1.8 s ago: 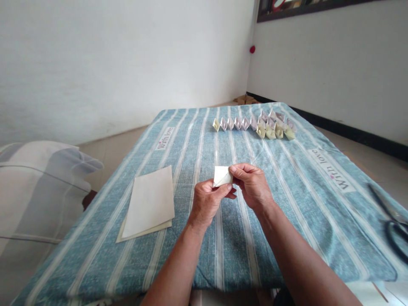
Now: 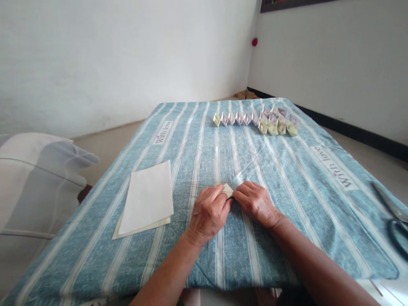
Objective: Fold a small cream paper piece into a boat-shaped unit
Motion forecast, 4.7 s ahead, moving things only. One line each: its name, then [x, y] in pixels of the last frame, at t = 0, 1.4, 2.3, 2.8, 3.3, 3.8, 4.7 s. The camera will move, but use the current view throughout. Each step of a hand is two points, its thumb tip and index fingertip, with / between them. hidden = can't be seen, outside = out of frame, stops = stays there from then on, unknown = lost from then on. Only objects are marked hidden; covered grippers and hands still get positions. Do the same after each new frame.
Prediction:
left hand: [227, 196]/[228, 198] [222, 197]/[225, 188] [226, 218]/[233, 203] [226, 220]/[226, 199] [226, 220]/[220, 194] [244, 244]/[236, 202] [248, 243]/[238, 193]
right hand: [235, 193]/[238, 203] [233, 212]/[235, 196] [234, 208]/[236, 195] stops

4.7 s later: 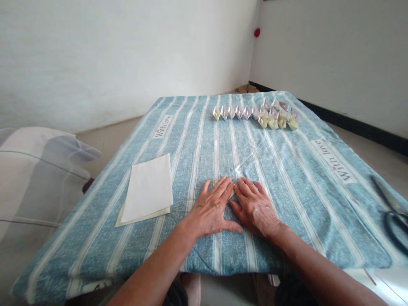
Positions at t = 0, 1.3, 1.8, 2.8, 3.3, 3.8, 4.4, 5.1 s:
left hand: [244, 233]/[235, 185] [242, 231]/[235, 187] [234, 225]/[227, 188] [233, 232]/[230, 196] unknown

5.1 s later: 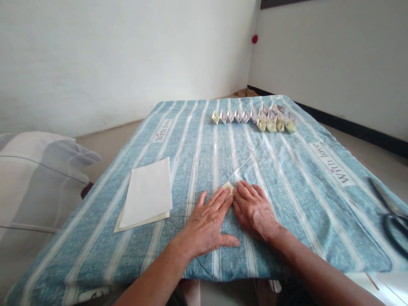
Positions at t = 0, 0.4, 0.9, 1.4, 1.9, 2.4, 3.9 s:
left hand: [240, 243]/[235, 195] [238, 240]/[233, 197] [229, 197]/[232, 188] stops

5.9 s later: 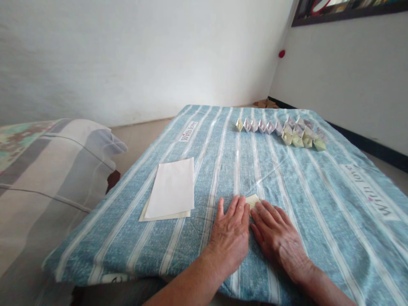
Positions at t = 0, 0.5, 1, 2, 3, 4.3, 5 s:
small folded cream paper: [252, 203] [251, 201] [251, 201] [251, 201] [251, 202] [253, 193] [253, 193]
left hand: [248, 222]/[250, 206] [244, 219]/[249, 205] [244, 218]/[249, 205] [243, 222]/[250, 209] [243, 221]/[249, 208] [249, 206]/[253, 191] [245, 209]/[255, 191]
right hand: [255, 224]/[251, 212] [255, 222]/[251, 209] [255, 222]/[252, 209] [256, 222]/[252, 210] [257, 221]/[256, 209] [260, 215]/[253, 193] [261, 214]/[254, 193]

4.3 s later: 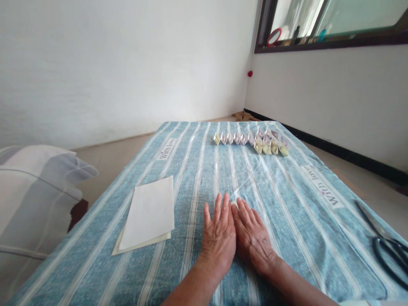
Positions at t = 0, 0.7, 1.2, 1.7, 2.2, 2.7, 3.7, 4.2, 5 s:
left hand: [229, 219]/[232, 203] [225, 222]/[234, 203] [225, 222]/[233, 203] [222, 223]/[230, 205] [225, 214]/[231, 211] [217, 202]/[217, 205] [213, 205]/[220, 205] [207, 199]/[214, 193] [184, 190]/[198, 179]
right hand: [240, 225]/[232, 206] [241, 225]/[232, 206] [240, 226]/[232, 206] [240, 224]/[235, 207] [243, 215]/[240, 209] [242, 216]/[241, 218] [243, 217]/[242, 219] [243, 218]/[242, 221] [252, 202]/[244, 200]

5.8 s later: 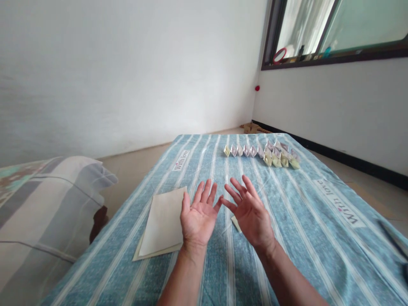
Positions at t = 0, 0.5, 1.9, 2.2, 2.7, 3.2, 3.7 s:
small folded cream paper: [237, 224] [237, 224] [237, 224] [237, 224] [244, 219] [247, 220] [244, 206]
left hand: [189, 192]/[203, 181] [191, 190]/[204, 181] [232, 206]/[231, 203] [234, 210]/[234, 204] [242, 218]/[237, 218] [241, 218]/[239, 220] [241, 201]/[237, 201]
right hand: [246, 192]/[242, 177] [257, 184]/[242, 177] [269, 183]/[255, 187] [269, 182]/[254, 187] [250, 192]/[247, 197] [252, 194]/[249, 199] [244, 199]/[245, 210]

